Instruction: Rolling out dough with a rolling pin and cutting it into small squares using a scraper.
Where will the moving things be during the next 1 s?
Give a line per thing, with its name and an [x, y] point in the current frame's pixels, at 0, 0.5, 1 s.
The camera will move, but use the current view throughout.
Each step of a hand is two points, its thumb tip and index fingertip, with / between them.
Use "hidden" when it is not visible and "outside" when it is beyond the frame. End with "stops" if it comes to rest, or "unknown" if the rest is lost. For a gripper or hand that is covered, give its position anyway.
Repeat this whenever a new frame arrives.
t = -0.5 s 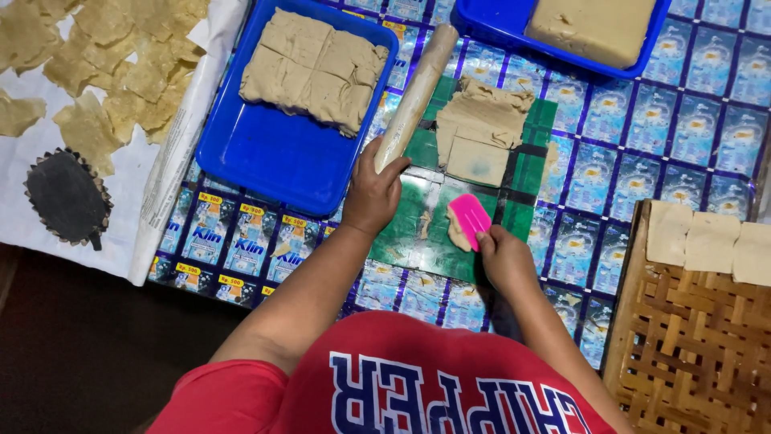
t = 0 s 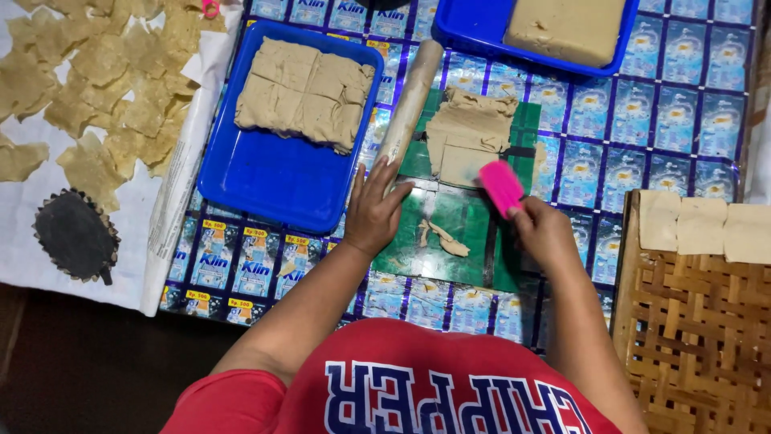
pink plastic scraper: [502, 188] [514, 174] [480, 155]
left hand: [400, 194]/[415, 184] [440, 174]/[455, 160] [450, 119]/[473, 140]
right hand: [512, 215]/[515, 217] [494, 193]/[497, 206] [480, 187]/[488, 185]

